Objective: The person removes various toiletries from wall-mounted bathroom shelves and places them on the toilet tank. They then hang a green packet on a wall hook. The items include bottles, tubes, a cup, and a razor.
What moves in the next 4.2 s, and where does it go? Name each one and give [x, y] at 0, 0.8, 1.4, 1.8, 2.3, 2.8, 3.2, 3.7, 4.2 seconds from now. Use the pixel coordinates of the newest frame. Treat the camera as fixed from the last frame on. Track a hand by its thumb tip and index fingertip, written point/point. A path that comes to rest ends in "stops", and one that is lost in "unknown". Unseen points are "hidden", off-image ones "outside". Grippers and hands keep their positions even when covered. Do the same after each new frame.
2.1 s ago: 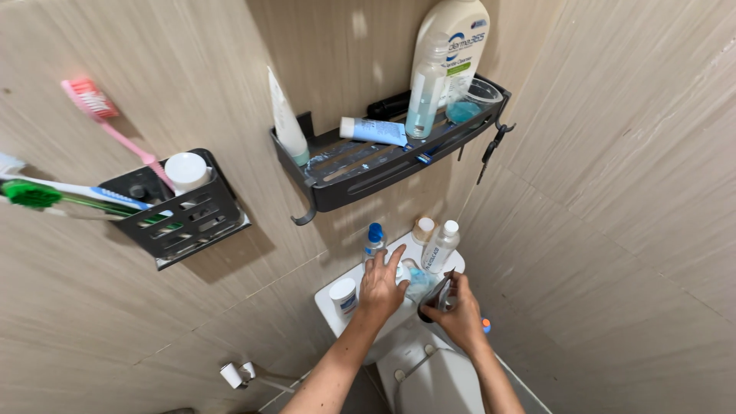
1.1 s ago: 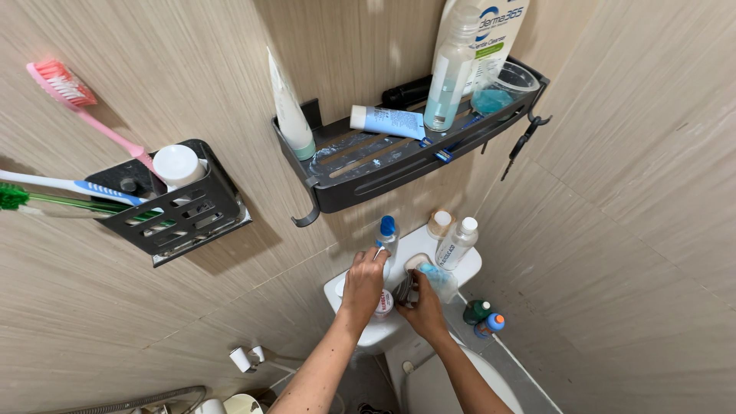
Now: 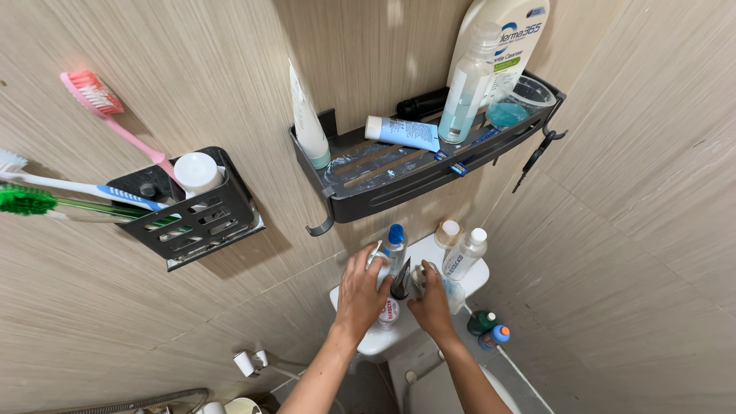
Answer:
dark brown tube: [401, 281] [406, 293] [411, 311] stops
white tube with mint green cap: [307, 120] [307, 120] [307, 120] [323, 100] [436, 204] [467, 296] [437, 296] [438, 302] [415, 298]
pale blue pump bottle: [377, 265] [380, 320] stops
left hand: [390, 278]/[385, 266] [426, 287]/[412, 268] [370, 242]/[340, 199] [341, 249]/[313, 211] [348, 262]/[343, 212] [428, 316]/[438, 285] [427, 326]/[421, 297] [402, 318]/[395, 325] [379, 301]/[394, 299]
right hand: [410, 302]/[425, 260] [468, 240]/[476, 215] [320, 113]/[361, 84] [329, 84]/[348, 81] [489, 156]/[473, 144] [539, 274]/[489, 231] [457, 280]/[450, 277] [442, 293]/[442, 290] [418, 296]/[420, 289]

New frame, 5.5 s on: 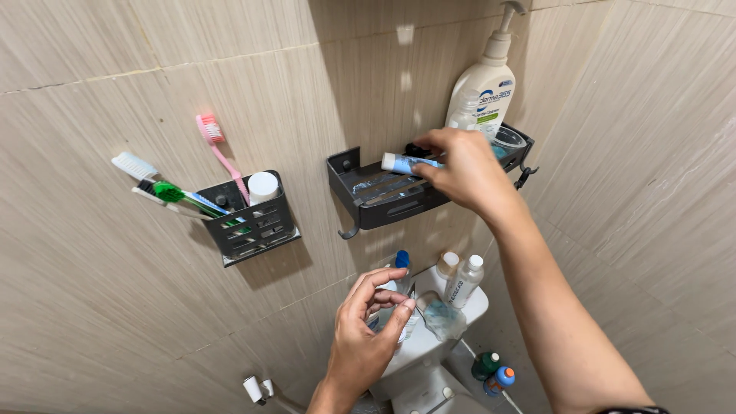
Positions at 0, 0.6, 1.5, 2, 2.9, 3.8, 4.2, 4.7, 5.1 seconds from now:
light blue tube with white cap: [408, 166] [393, 162] [455, 280] [448, 256] [411, 269] [411, 262] stops
clear micellar water bottle with white cap: [465, 281] [465, 281] [465, 281] [465, 281] [465, 281] [465, 281] [471, 232] [452, 220] [440, 222]
left hand: [411, 305]/[404, 275] [392, 309]/[387, 279] [406, 310]/[400, 285] [407, 307]/[403, 285] [383, 308]/[376, 287] [398, 278]/[391, 246] [401, 264]/[402, 239] [399, 261]/[403, 242] [397, 258]/[403, 248]
right hand: [415, 168]/[418, 139] [409, 172]/[399, 151] [466, 272]/[451, 268] [453, 258]/[451, 247] [412, 273]/[412, 261] [457, 268]/[480, 261] [444, 268]/[469, 252] [423, 258]/[441, 239] [413, 255]/[434, 233]

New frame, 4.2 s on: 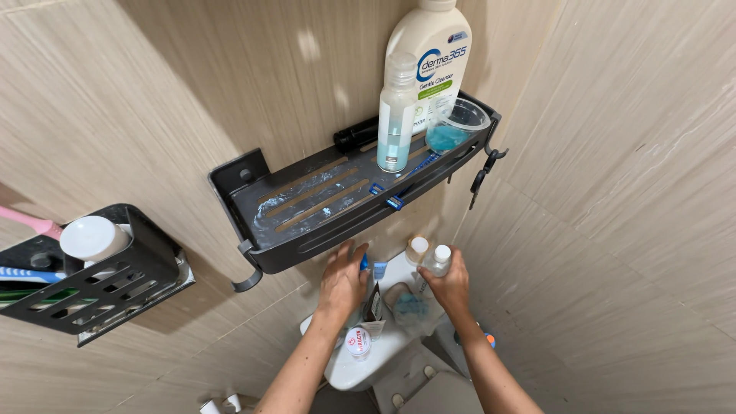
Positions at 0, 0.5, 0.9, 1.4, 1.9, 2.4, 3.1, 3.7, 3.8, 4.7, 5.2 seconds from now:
clear micellar water bottle with white cap: [436, 265] [409, 253] [398, 250] [390, 244] stops
clear bottle with blue cap: [363, 273] [363, 272] [364, 272] [375, 267] [382, 271] [393, 273] [401, 269] [388, 274] stops
soap dish with crumpled blue plastic: [408, 306] [408, 306] [408, 306] [397, 300] [408, 298] [419, 272] [419, 275] [416, 292] stops
beige bottle with white cap: [416, 250] [416, 250] [416, 250] [416, 250] [416, 250] [416, 250] [416, 250] [417, 246] [414, 245] [415, 245] [450, 255]
left hand: [365, 273]/[364, 243] [364, 268]/[367, 245] [361, 263]/[368, 251] [372, 263]/[380, 251] [377, 267]/[387, 254] [390, 265]/[399, 253] [398, 262]/[405, 251] [408, 266]/[409, 242] [409, 268]/[411, 245] [409, 284]/[411, 265] [442, 292]/[435, 264]
right hand: [419, 268]/[447, 247] [393, 260]/[414, 235] [382, 255]/[406, 227] [391, 320]/[413, 283] [402, 318]/[420, 290] [415, 289]/[433, 266] [408, 295]/[430, 261] [417, 264]/[433, 242] [410, 261]/[430, 237] [407, 259]/[421, 239] [437, 274]/[452, 248]

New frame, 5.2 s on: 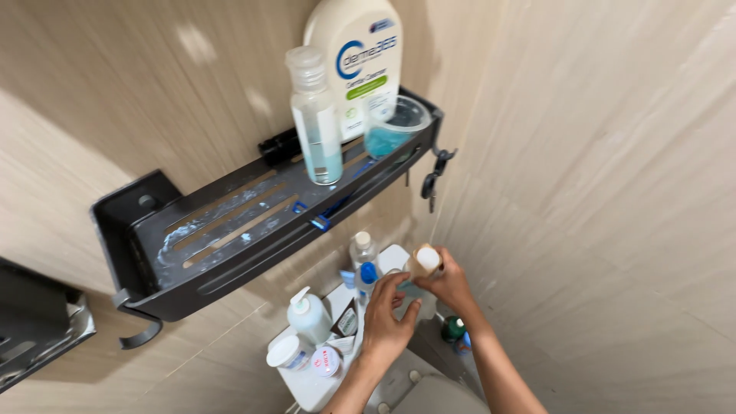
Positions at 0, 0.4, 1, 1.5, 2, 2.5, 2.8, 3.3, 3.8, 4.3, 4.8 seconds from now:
beige bottle with white cap: [424, 262] [496, 331] outside outside outside outside outside outside outside hidden hidden
left hand: [417, 305]/[408, 275] [460, 314]/[440, 300] [510, 413]/[484, 383] outside outside outside outside outside outside outside outside
right hand: [415, 280]/[428, 251] [458, 336]/[477, 298] outside/[543, 412] outside outside outside outside outside outside outside outside

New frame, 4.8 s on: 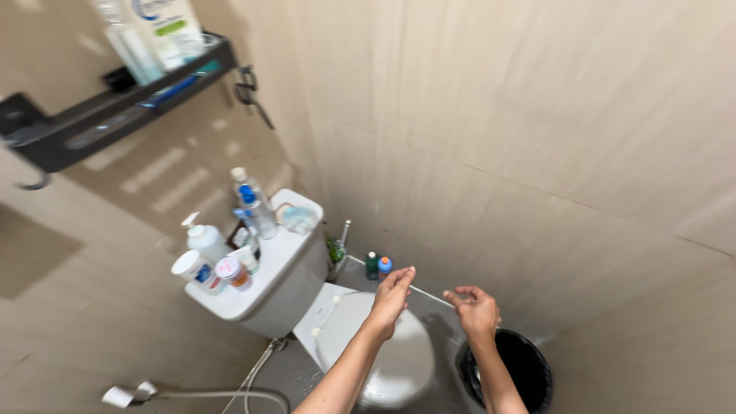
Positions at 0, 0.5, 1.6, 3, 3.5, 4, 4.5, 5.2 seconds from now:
clear flip-top bottle of blue liquid: [130, 46] [130, 46] [130, 46] [129, 13] [259, 110] [274, 220] [274, 247] [273, 254]
left hand: [412, 270]/[412, 271] [334, 254]/[335, 250] outside [36, 104]/[12, 85] [20, 89]/outside [197, 207]/[192, 193] [245, 262]/[238, 236] [240, 266]/[230, 239]
right hand: [446, 296]/[457, 293] [368, 280]/[384, 267] [51, 70]/[86, 37] [43, 10]/outside [227, 114]/[238, 101] [261, 231]/[265, 214] [265, 258]/[271, 242] [272, 264]/[278, 239]

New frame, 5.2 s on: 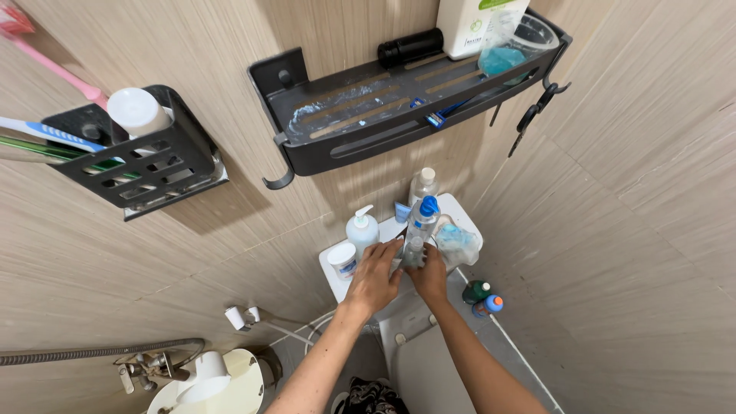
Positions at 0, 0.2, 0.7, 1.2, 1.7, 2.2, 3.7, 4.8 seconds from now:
white Derma365 pump bottle: [477, 21] [477, 21] [477, 21] outside outside outside [543, 222] [439, 190]
left hand: [398, 273]/[400, 240] [400, 268]/[404, 235] [520, 185]/[544, 116] [494, 48]/outside [507, 32]/outside [532, 34]/outside [440, 252]/[440, 211] [418, 221]/[413, 183]
right hand: [406, 267]/[423, 245] [417, 262]/[441, 240] [616, 71]/[661, 43] outside outside outside [540, 224]/[603, 207] [429, 190]/[463, 169]

